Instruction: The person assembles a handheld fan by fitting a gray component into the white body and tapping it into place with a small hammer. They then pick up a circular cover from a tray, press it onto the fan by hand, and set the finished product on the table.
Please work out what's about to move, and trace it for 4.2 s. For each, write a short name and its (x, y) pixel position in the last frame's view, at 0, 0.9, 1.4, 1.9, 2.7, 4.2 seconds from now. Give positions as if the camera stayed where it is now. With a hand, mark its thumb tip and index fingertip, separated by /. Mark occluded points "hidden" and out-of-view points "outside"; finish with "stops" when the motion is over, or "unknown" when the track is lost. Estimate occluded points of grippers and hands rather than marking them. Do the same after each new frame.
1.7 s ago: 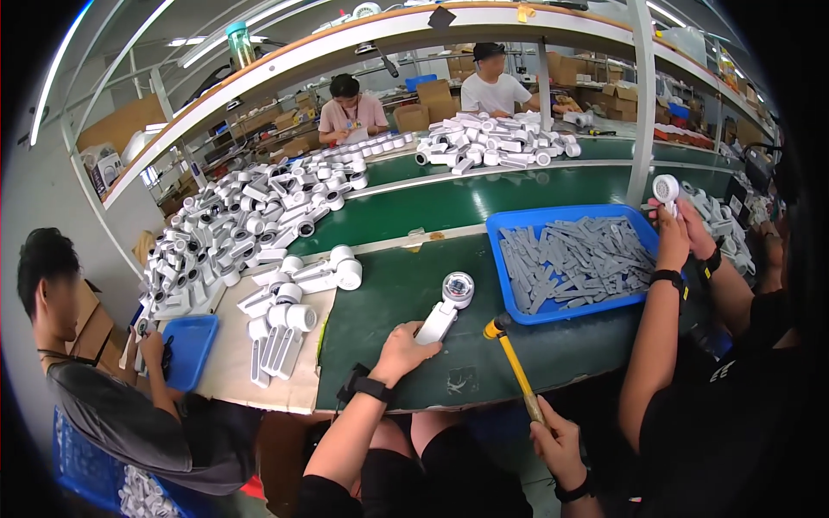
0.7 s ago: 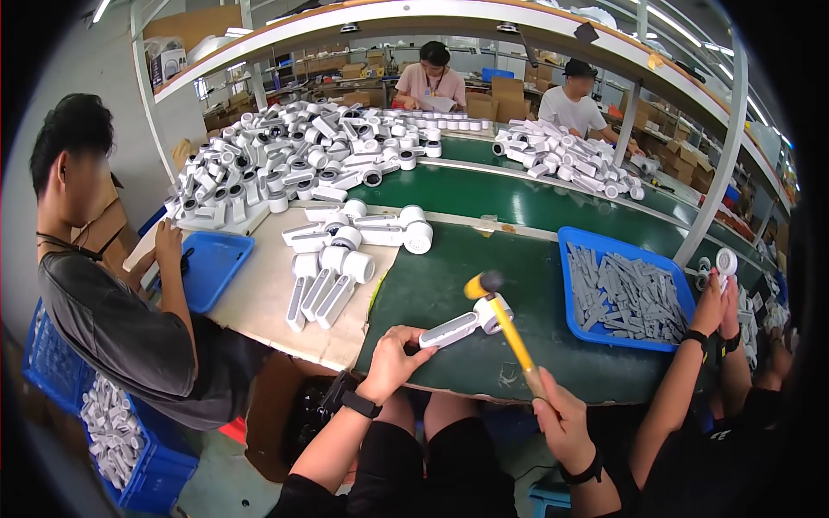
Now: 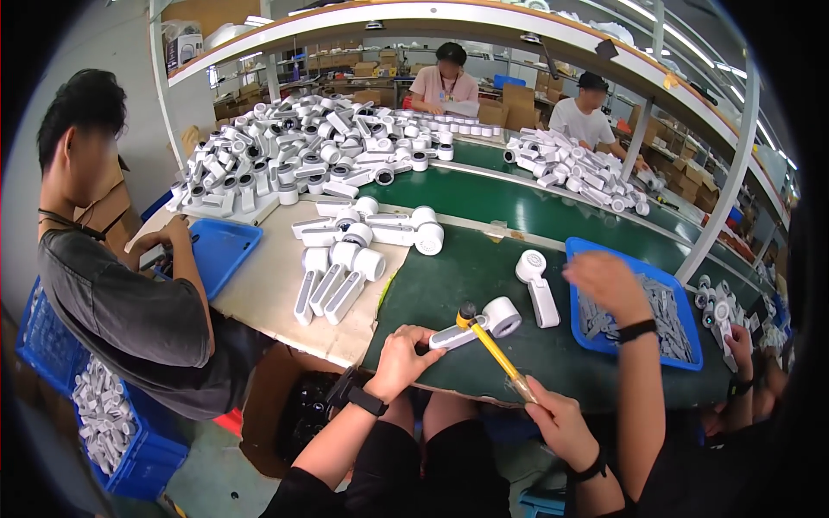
small yellow-handled hammer: (494, 350) (497, 354) (468, 353) (485, 350) (483, 358) (488, 349)
white handheld fan: (473, 328) (480, 324) (475, 327) (475, 326) (476, 327) (439, 325)
left hand: (443, 351)/(435, 337) (463, 341)/(453, 329) (443, 350)/(435, 338) (445, 350)/(438, 338) (445, 350)/(436, 339) (421, 345)/(409, 328)
right hand: (535, 406)/(533, 373) (528, 407)/(529, 375) (514, 409)/(511, 374) (519, 415)/(515, 383) (516, 418)/(515, 385) (522, 414)/(521, 381)

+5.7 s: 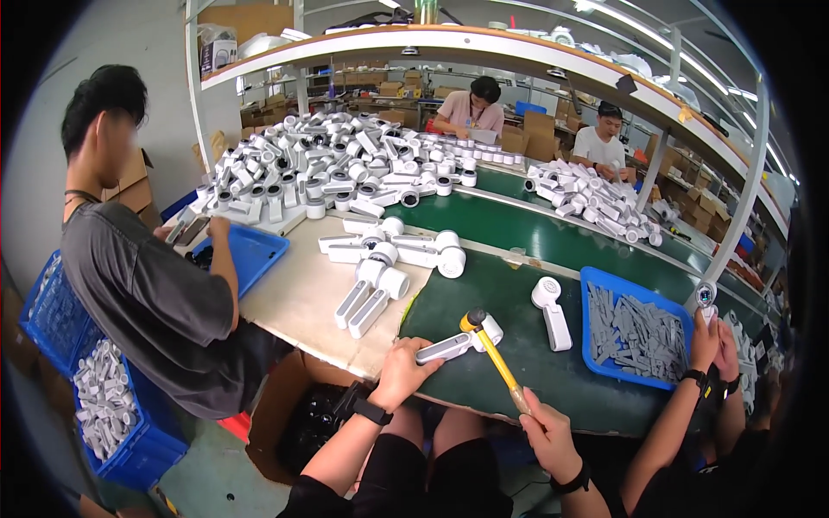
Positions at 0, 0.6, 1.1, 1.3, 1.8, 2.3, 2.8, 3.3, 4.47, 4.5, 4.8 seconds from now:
small yellow-handled hammer: (497, 360) (515, 378) (586, 356) (573, 360) (562, 375) (514, 369) (498, 384) (506, 368) (483, 387) (485, 387) (505, 390)
white handheld fan: (460, 343) (387, 305) (369, 293) stops
white handheld fan: (552, 312) (552, 312) (552, 312) (548, 312) (536, 329) (481, 360) stops
left hand: (440, 362)/(429, 349) (378, 320)/(369, 315) (527, 343)/(520, 313) (550, 357)/(551, 322) (511, 354)/(508, 334) (452, 372)/(446, 358) (455, 374)/(448, 358) (451, 375)/(443, 359) stops
right hand: (522, 421)/(524, 390) (534, 441)/(541, 410) (582, 408)/(593, 387) (574, 410)/(583, 389) (564, 433)/(572, 406) (535, 439)/(540, 406) (532, 443)/(534, 411) (528, 439)/(532, 407) (514, 446)/(517, 414) (516, 446)/(518, 415) (533, 443)/(537, 413)

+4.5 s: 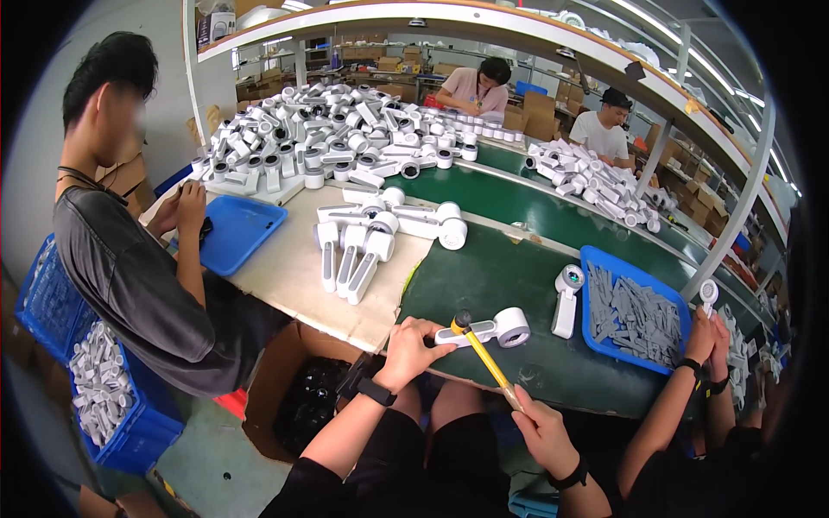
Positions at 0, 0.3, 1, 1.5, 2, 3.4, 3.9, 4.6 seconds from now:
small yellow-handled hammer: (487, 360) (507, 364) (520, 356) (514, 352) (479, 349) (495, 344) (501, 374) (569, 374)
white handheld fan: (483, 332) (480, 333) (483, 331) (460, 320) (453, 321) (455, 321) (394, 286) (376, 270)
left hand: (451, 349)/(441, 335) (450, 350)/(441, 336) (450, 347)/(441, 334) (426, 318)/(434, 325) (433, 340)/(425, 328) (433, 339)/(426, 326) (381, 308)/(367, 301) (543, 358)/(545, 335)
right hand: (517, 422)/(520, 390) (534, 419)/(538, 388) (536, 415)/(542, 387) (535, 418)/(537, 386) (512, 408)/(512, 377) (517, 406)/(520, 376) (519, 434)/(524, 404) (560, 435)/(571, 411)

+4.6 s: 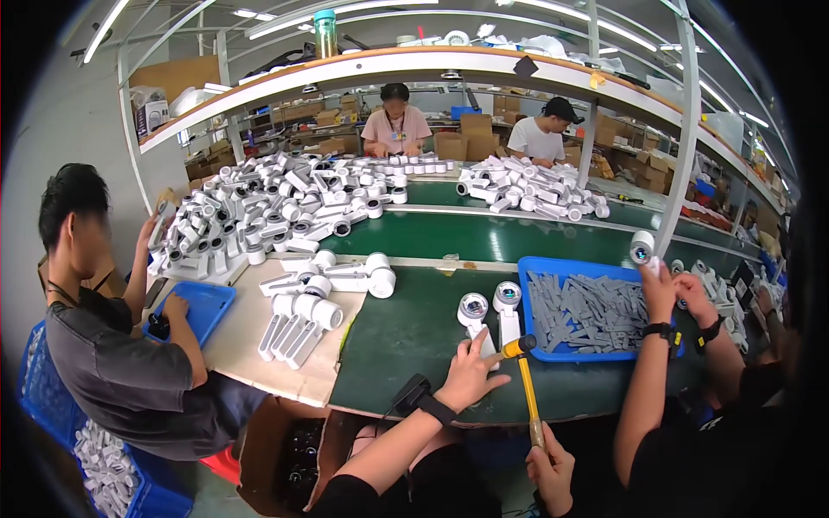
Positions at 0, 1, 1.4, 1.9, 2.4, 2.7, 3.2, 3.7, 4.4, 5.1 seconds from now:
small yellow-handled hammer: (528, 388) (445, 384) (444, 377) (429, 394) (431, 397) (444, 387) (453, 382) (463, 373) (460, 374) (414, 383)
white handheld fan: (478, 329) (415, 363) (416, 362) (419, 361) (421, 360) (418, 362) (419, 363) (420, 362) (385, 354) (389, 360)
left hand: (499, 378)/(496, 356) (401, 385)/(394, 374) (404, 385)/(395, 374) (405, 387)/(395, 377) (407, 386)/(398, 378) (407, 386)/(399, 377) (407, 386)/(398, 374) (407, 387)/(398, 375) (365, 367)/(380, 361) (377, 381)/(367, 371)
right hand: (533, 450)/(540, 423) (486, 437)/(482, 406) (482, 438)/(476, 408) (477, 443)/(470, 413) (475, 443)/(468, 412) (485, 441)/(480, 410) (493, 433)/(489, 404) (496, 428)/(494, 401) (496, 434)/(492, 402) (456, 424)/(449, 395)

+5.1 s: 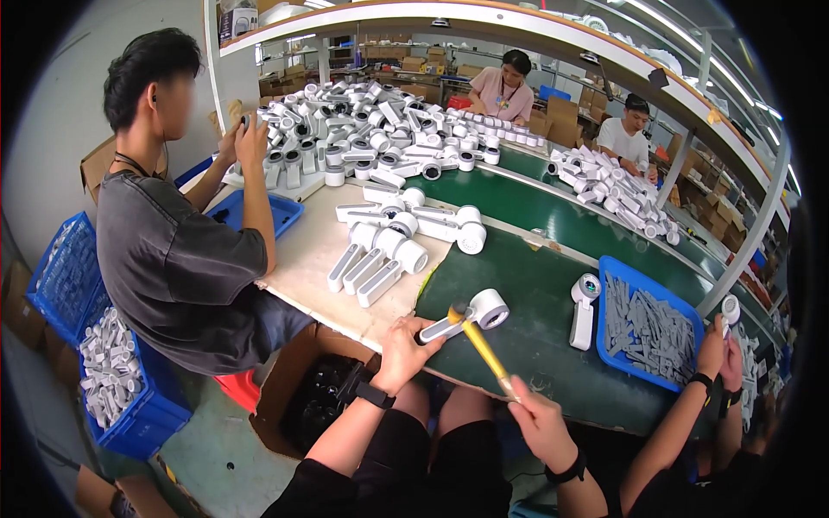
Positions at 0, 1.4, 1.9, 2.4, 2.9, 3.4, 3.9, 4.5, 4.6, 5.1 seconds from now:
small yellow-handled hammer: (484, 351) (497, 352) (597, 361) (591, 387) (553, 378) (518, 363) (512, 365) (497, 357) (490, 363) (487, 366)
white handheld fan: (584, 310) (584, 310) (584, 310) (570, 308) (520, 329) (489, 338) stops
white handheld fan: (462, 321) (459, 308) (401, 282) stops
left hand: (440, 339)/(431, 327) (444, 318)/(443, 303) (438, 298)/(436, 289) (575, 338)/(555, 316) (488, 345)/(491, 320) (464, 351)/(459, 335) (468, 352)/(461, 336) (460, 356)/(450, 342) stops
right hand: (514, 403)/(517, 372) (522, 414)/(526, 383) (586, 416)/(602, 394) (578, 447)/(593, 425) (551, 442)/(562, 415) (540, 425)/(545, 393) (534, 424)/(540, 393) (522, 425)/(525, 391) stops

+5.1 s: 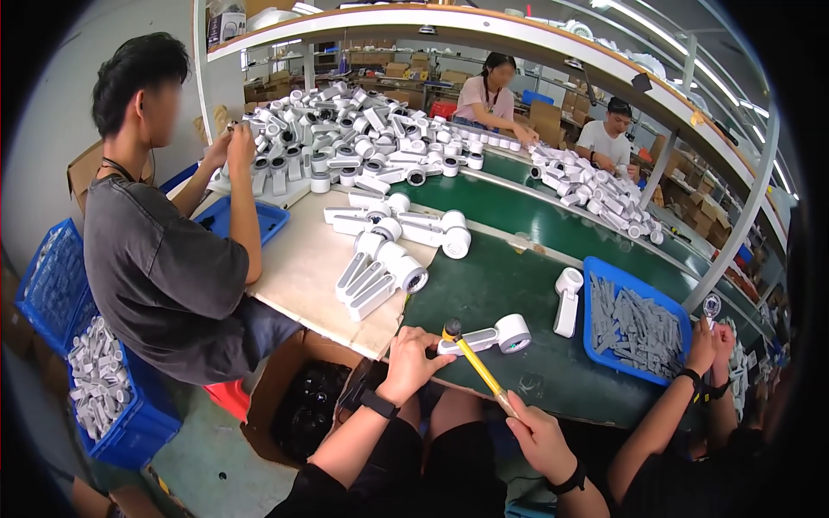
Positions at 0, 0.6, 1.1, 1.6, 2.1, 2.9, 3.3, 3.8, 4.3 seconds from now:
small yellow-handled hammer: (479, 368) (512, 365) (513, 364) (526, 362) (491, 342) (455, 367) (492, 343) (520, 358) (571, 388)
white handheld fan: (484, 339) (482, 340) (482, 339) (470, 326) (453, 326) (454, 324) (454, 322) (400, 293) (368, 269)
left hand: (451, 360)/(443, 346) (449, 360)/(440, 346) (449, 358)/(441, 343) (434, 324)/(450, 326) (428, 346)/(420, 331) (427, 345)/(415, 333) (442, 339)/(432, 324) (401, 303)/(394, 290) (491, 295)/(489, 276)
right hand: (513, 429)/(515, 396) (532, 426)/(537, 396) (538, 422)/(543, 391) (539, 428)/(544, 396) (514, 409)/(515, 376) (490, 420)/(490, 389) (515, 400)/(519, 369) (534, 420)/(542, 389) (562, 444)/(572, 419)

